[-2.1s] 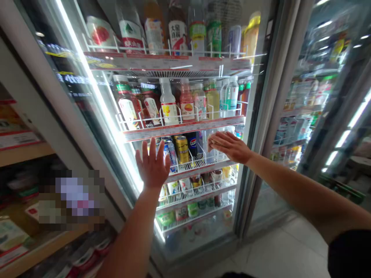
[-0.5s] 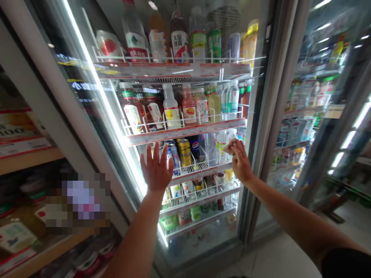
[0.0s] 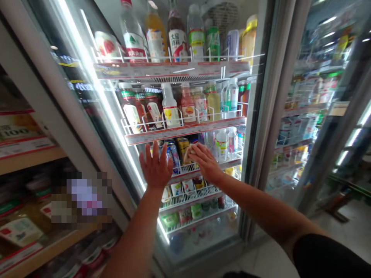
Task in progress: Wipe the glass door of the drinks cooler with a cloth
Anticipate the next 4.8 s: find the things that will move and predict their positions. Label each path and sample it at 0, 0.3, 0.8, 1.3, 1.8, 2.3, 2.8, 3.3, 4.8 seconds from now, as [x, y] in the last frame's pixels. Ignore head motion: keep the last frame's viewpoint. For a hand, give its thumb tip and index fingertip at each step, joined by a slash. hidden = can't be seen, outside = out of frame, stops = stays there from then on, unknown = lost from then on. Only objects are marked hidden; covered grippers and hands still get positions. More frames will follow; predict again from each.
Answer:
crumpled beige cloth: [191, 154] [189, 154] [182, 161] [185, 155] [192, 148] [185, 172] [178, 179] [198, 144] [202, 169]
left hand: [170, 158]/[164, 145] [204, 169]/[208, 156] [187, 169]/[195, 159] [192, 164]/[199, 153] [202, 155]/[207, 149] [196, 181]/[200, 171] [189, 187]/[193, 177] [208, 157]/[212, 145] [213, 178]/[214, 170]
right hand: [199, 160]/[187, 152] [197, 161]/[197, 145] [221, 157]/[219, 147] stops

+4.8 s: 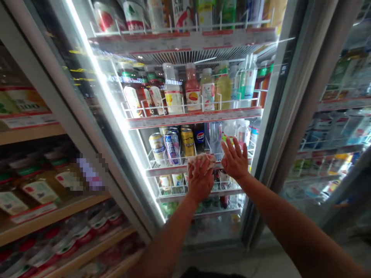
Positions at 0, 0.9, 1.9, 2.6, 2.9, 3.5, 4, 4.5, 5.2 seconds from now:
crumpled beige cloth: [201, 163] [130, 174] [206, 176] [154, 181] [141, 190] [185, 173] [198, 159] [133, 146] [123, 136]
left hand: [211, 176]/[214, 166] [148, 180]/[142, 169] [212, 189]/[217, 181] [168, 190]/[165, 179] [158, 192]/[146, 182] [199, 186]/[199, 173] [203, 173]/[209, 166] [154, 155]/[148, 144] [151, 141]/[136, 129]
right hand: [224, 156]/[223, 143] [225, 156]/[223, 144] [225, 157]/[223, 143] [225, 157]/[224, 144] [225, 157]/[223, 144] [224, 157]/[223, 144] [224, 157]/[224, 144] [225, 157]/[223, 144] [242, 154]/[240, 143]

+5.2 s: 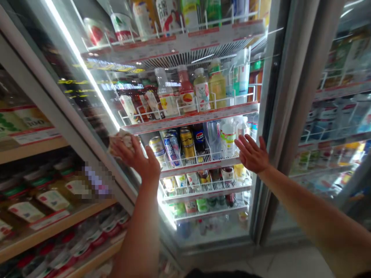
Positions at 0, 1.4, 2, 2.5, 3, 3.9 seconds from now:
crumpled beige cloth: [121, 143] [136, 136] [175, 133] [223, 165] [227, 166] [227, 161]
left hand: [148, 146]/[133, 135] [161, 147]/[154, 135] [196, 147]/[193, 133] [227, 180]/[236, 170] [222, 173]/[230, 167] [161, 147]/[150, 132]
right hand: [241, 151]/[236, 141] [241, 152]/[236, 140] [240, 152]/[236, 141] [235, 154]/[237, 141] [233, 160]/[236, 143] [231, 163]/[230, 150]

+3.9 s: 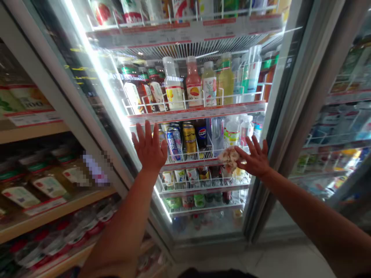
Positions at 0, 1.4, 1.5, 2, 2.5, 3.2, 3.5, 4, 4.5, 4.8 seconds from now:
crumpled beige cloth: [230, 158] [251, 110] [242, 117] [214, 151] [220, 99] [200, 150] [204, 173] [240, 129] [243, 121] [218, 125]
right hand: [233, 160]/[235, 147] [252, 122]/[258, 102] [244, 129]/[243, 114] [222, 160]/[212, 156] [224, 113]/[223, 93] [204, 168]/[195, 157] [215, 178]/[203, 178] [250, 136]/[244, 128] [253, 130]/[248, 117] [229, 133]/[222, 121]

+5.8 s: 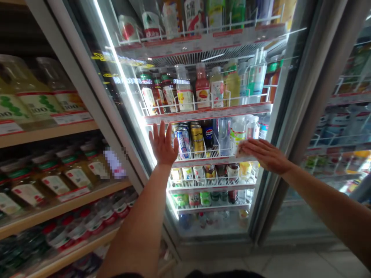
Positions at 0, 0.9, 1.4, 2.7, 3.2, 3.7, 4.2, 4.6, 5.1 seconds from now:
crumpled beige cloth: [242, 148] [222, 127] [217, 175] [219, 129] [201, 148] [251, 110] [215, 143] [213, 183] [236, 140]
right hand: [256, 152]/[244, 148] [232, 135]/[226, 123] [226, 182]/[215, 179] [228, 138]/[224, 126] [211, 156]/[199, 150] [260, 119]/[251, 104] [222, 152]/[216, 143] [221, 190]/[209, 186] [248, 146]/[237, 140]

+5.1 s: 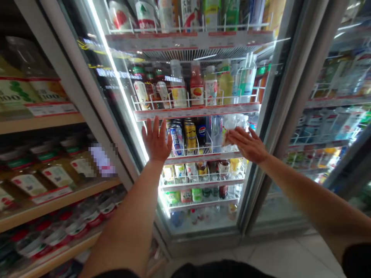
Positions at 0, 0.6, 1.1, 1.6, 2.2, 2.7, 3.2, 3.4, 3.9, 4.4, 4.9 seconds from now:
crumpled beige cloth: [228, 137] [220, 83] [201, 97] [207, 96] [187, 37] [166, 115] [178, 136] [178, 138] [178, 135] [179, 119] [178, 158]
right hand: [239, 142]/[229, 137] [226, 93]/[220, 72] [203, 109]/[197, 93] [212, 103]/[202, 101] [191, 47]/[180, 36] [174, 124]/[162, 120] [204, 121]/[191, 111] [227, 113]/[219, 100] [228, 116]/[220, 102] stops

